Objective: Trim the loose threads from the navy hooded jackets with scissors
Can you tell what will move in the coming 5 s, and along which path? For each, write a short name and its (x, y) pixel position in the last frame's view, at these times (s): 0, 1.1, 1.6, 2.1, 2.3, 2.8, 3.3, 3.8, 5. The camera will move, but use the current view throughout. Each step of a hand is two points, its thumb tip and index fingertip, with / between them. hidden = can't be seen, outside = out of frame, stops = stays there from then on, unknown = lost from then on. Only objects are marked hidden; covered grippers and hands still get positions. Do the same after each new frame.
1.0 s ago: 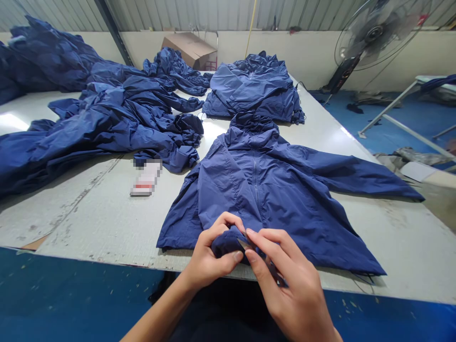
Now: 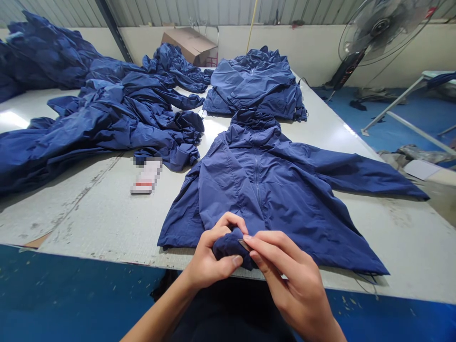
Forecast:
black thread snips: (258, 255) (264, 254) (274, 263) (260, 259) (261, 254) (274, 248) (262, 255) (267, 248) (288, 242)
left hand: (246, 262)/(242, 253) (246, 265)/(241, 256) (247, 269)/(238, 262) (239, 269)/(241, 268) (240, 272)/(245, 268) (243, 274)/(237, 272) (244, 275)/(246, 270) (248, 282)/(251, 274) (242, 261)/(236, 262)
right hand: (256, 252)/(242, 240) (259, 252)/(245, 239) (250, 255)/(246, 256) (255, 256)/(251, 263) (254, 255)/(250, 264) (255, 249)/(260, 261) (250, 256)/(252, 266) (253, 251)/(257, 263) (265, 231)/(262, 235)

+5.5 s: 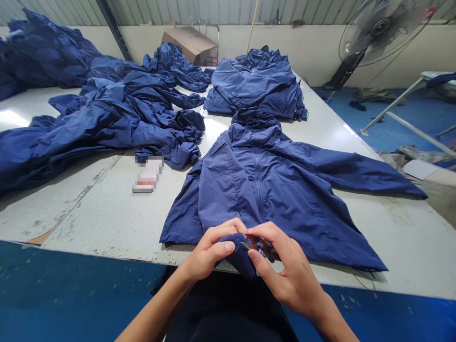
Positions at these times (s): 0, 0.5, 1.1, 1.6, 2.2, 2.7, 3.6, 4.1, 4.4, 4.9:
black thread snips: (261, 247) (257, 246) (255, 246) (273, 245) (282, 260) (266, 255) (268, 249) (268, 236) (272, 244) (271, 249)
left hand: (236, 244)/(244, 254) (239, 248)/(246, 256) (239, 247)/(242, 257) (239, 244)/(240, 255) (241, 249)/(241, 259) (245, 253)/(242, 261) (243, 253)/(245, 259) (239, 248)/(238, 257) (235, 248)/(236, 255) (232, 249)/(235, 254)
right hand: (252, 252)/(247, 236) (249, 251)/(248, 240) (249, 251)/(245, 243) (259, 242)/(257, 235) (255, 250)/(251, 250) (254, 253)/(249, 258) (247, 248)/(249, 255) (252, 234)/(254, 247) (248, 241)/(250, 248) (245, 245)/(239, 240)

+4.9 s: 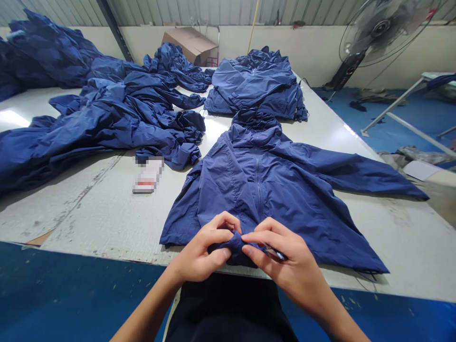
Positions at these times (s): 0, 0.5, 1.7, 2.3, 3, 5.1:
black thread snips: (272, 252) (263, 251) (274, 238) (277, 220) (371, 216) hidden
left hand: (233, 251)/(236, 256) (231, 253)/(232, 258) (230, 252)/(235, 259) (235, 240)/(240, 233) (195, 166)/(196, 170) (257, 232)/(272, 224)
right hand: (246, 247)/(240, 242) (246, 247)/(247, 257) (253, 235)/(254, 249) (254, 236)/(246, 219) (354, 226)/(349, 224) unknown

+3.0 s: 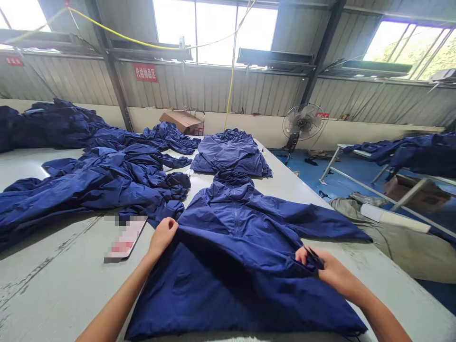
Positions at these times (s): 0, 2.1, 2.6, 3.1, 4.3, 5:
black thread snips: (314, 257) hidden hidden hidden (283, 321) (297, 243)
left hand: (176, 223)/(176, 227) (237, 295)/(251, 281) (214, 242)/(218, 250) (232, 260)/(237, 250) (170, 322)/(180, 289) (176, 243)/(175, 245)

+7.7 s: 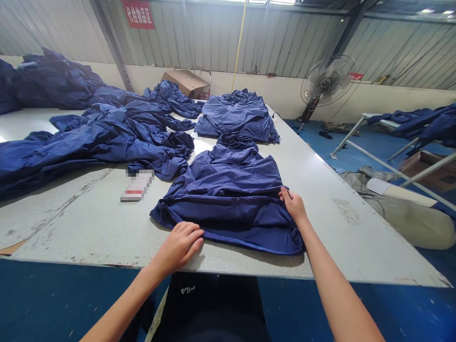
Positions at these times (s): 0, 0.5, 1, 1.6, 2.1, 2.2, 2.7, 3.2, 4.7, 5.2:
black thread snips: (288, 194) (287, 195) (310, 248) (290, 249) (275, 239) stops
left hand: (198, 237)/(204, 232) (188, 252)/(197, 243) (169, 223)/(176, 213) (171, 227)/(178, 220) (177, 205)/(178, 202) (176, 204)/(178, 202) (178, 198)/(180, 198) (176, 199)/(180, 199) (173, 197)/(181, 200) (173, 197)/(181, 200)
right hand: (283, 188)/(279, 197) (278, 189)/(276, 197) (294, 250)/(292, 248) (273, 244)/(271, 244) (261, 232)/(260, 242) (262, 232)/(260, 242) (261, 233)/(261, 246) (260, 233)/(259, 243) (260, 232)/(261, 247) (260, 232)/(262, 247)

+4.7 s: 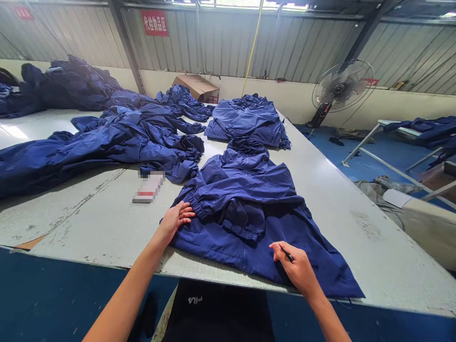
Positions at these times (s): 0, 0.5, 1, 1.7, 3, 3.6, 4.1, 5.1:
black thread snips: (287, 254) (287, 254) (286, 253) (286, 253) (258, 253) (265, 263) stops
left hand: (184, 202)/(191, 205) (183, 202)/(191, 205) (182, 202)/(190, 204) (185, 202)/(191, 205) (218, 226)/(209, 241) (206, 218)/(199, 238) (203, 219)/(200, 236) (204, 219)/(201, 234)
right hand: (274, 245)/(275, 260) (274, 245)/(275, 261) (273, 245)/(274, 259) (273, 245)/(274, 259) (239, 243)/(240, 258) (249, 249)/(257, 270) (247, 248)/(252, 267) (247, 250)/(247, 266)

